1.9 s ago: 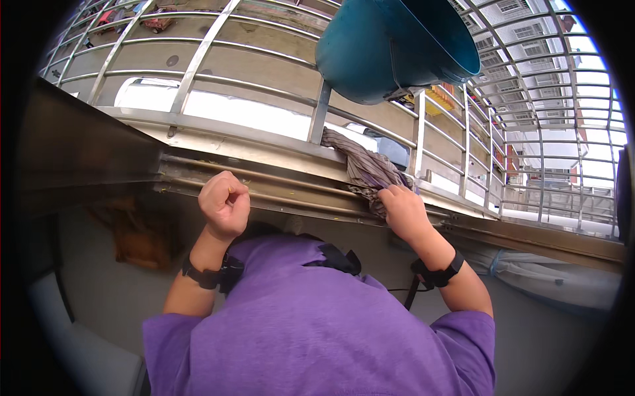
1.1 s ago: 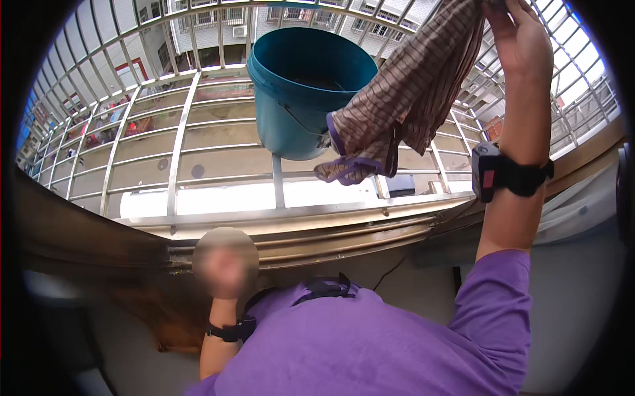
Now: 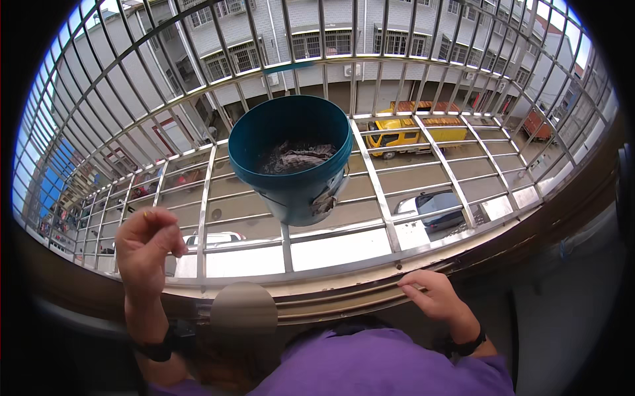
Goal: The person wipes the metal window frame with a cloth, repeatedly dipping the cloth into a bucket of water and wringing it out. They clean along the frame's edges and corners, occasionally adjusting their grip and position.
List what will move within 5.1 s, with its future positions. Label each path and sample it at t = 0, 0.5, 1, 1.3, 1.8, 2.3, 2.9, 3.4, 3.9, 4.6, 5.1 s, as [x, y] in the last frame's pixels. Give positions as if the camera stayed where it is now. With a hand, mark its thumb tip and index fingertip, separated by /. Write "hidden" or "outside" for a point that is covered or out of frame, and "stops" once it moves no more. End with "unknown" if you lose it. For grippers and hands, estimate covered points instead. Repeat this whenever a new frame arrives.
striped grey-brown cloth with purple trim: [301, 158] [307, 159] [282, 179] [307, 100] [273, 167] [291, 131] [304, 102] [311, 113] [295, 121] [298, 125] [287, 129]
left hand: [174, 226]/[178, 221] [304, 156]/[303, 156] [299, 176]/[295, 174] [303, 75]/[294, 80] [274, 165]/[272, 165] [282, 109]/[288, 112] [272, 70]/[283, 86] [300, 79]/[297, 72] [285, 77]/[316, 90] [299, 82]/[315, 89] [285, 104]/[300, 113]
right hand: [401, 289]/[398, 283] [431, 271]/[431, 266] [436, 263]/[435, 257] [439, 256]/[440, 250] [419, 250]/[419, 239] [392, 208]/[389, 194] [324, 100]/[317, 89] [323, 96]/[311, 95] [312, 80]/[300, 85] [310, 78]/[303, 80] [274, 108]/[285, 108]

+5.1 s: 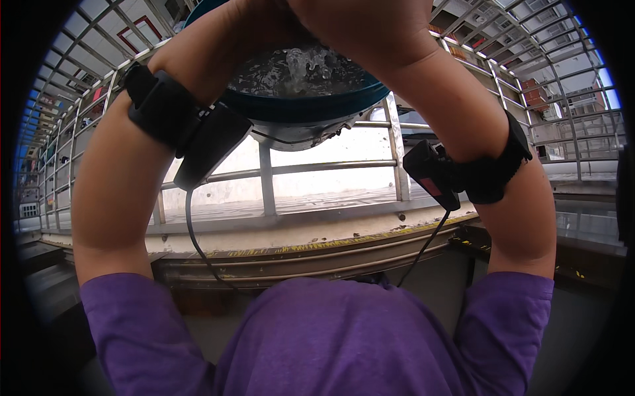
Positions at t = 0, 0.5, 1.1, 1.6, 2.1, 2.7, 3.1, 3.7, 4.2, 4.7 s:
striped grey-brown cloth with purple trim: [311, 8] [288, 11] outside [429, 159] [203, 276] [274, 287] [273, 268] [281, 278] [326, 265] [311, 270]
left hand: outside outside/[296, 8] outside [430, 179]/[395, 109] [80, 257]/[96, 204] [350, 273]/[343, 266] [277, 259]/[280, 262] [339, 267]/[342, 262] [386, 267]/[393, 257] [357, 274]/[378, 262]
right hand: outside [273, 15]/[297, 9] outside [510, 32]/[458, 35] [418, 215]/[411, 216] [411, 217]/[413, 212] [412, 220]/[414, 217] [431, 227]/[434, 225] [403, 261]/[408, 256] [419, 258]/[418, 255]

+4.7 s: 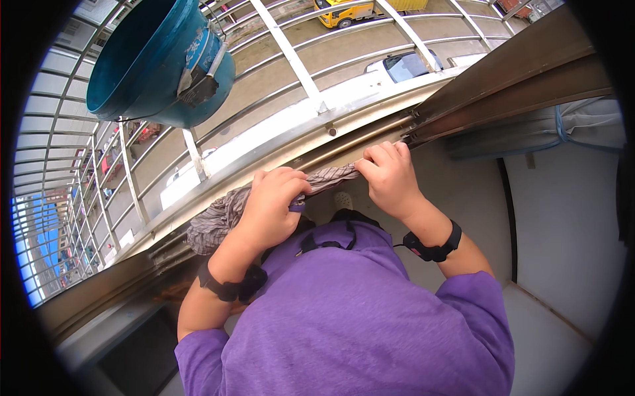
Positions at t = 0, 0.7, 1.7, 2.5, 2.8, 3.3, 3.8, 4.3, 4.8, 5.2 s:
striped grey-brown cloth with purple trim: [228, 213] [233, 214] [235, 214] [281, 188] [244, 206] [245, 208] [175, 245] [206, 233] [189, 242] [177, 241]
left hand: [293, 209]/[310, 189] [317, 195]/[323, 185] [316, 207]/[310, 204] [376, 184]/[371, 181] [317, 209]/[313, 204] [320, 204]/[321, 194] [224, 244]/[223, 239] [274, 225]/[271, 224] [258, 236]/[255, 234] [230, 242]/[229, 239]
right hand: [368, 171]/[363, 167] [347, 173]/[347, 175] [344, 199]/[339, 184] [399, 178]/[393, 158] [376, 195]/[365, 180] [349, 205]/[346, 178] [254, 253]/[248, 224] [300, 223]/[293, 204] [287, 235]/[273, 212] [261, 247]/[251, 224]

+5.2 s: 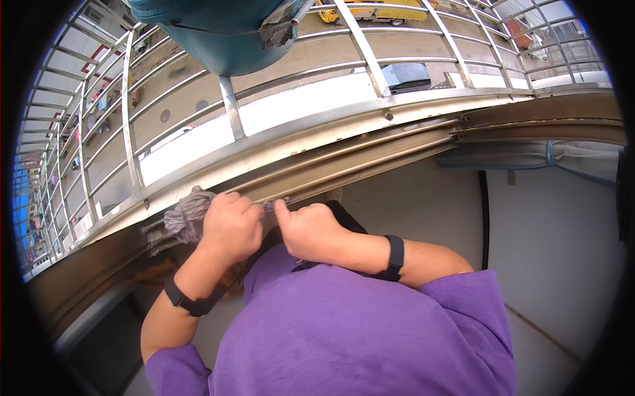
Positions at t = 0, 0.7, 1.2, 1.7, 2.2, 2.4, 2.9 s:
striped grey-brown cloth with purple trim: [189, 215] [172, 221] [259, 199] [169, 233] [166, 227] [189, 224] [260, 186]
left hand: [260, 219]/[261, 215] [237, 228]/[238, 223] [353, 196]/[348, 193] [244, 228]/[241, 229] [232, 231]/[231, 229] [276, 218]/[272, 216] [335, 197]/[331, 195]
right hand: [295, 226]/[286, 200] [277, 237]/[264, 206] [371, 198]/[363, 171] [276, 236]/[260, 206] [265, 240]/[255, 209] [302, 220]/[291, 195] [356, 198]/[359, 171]

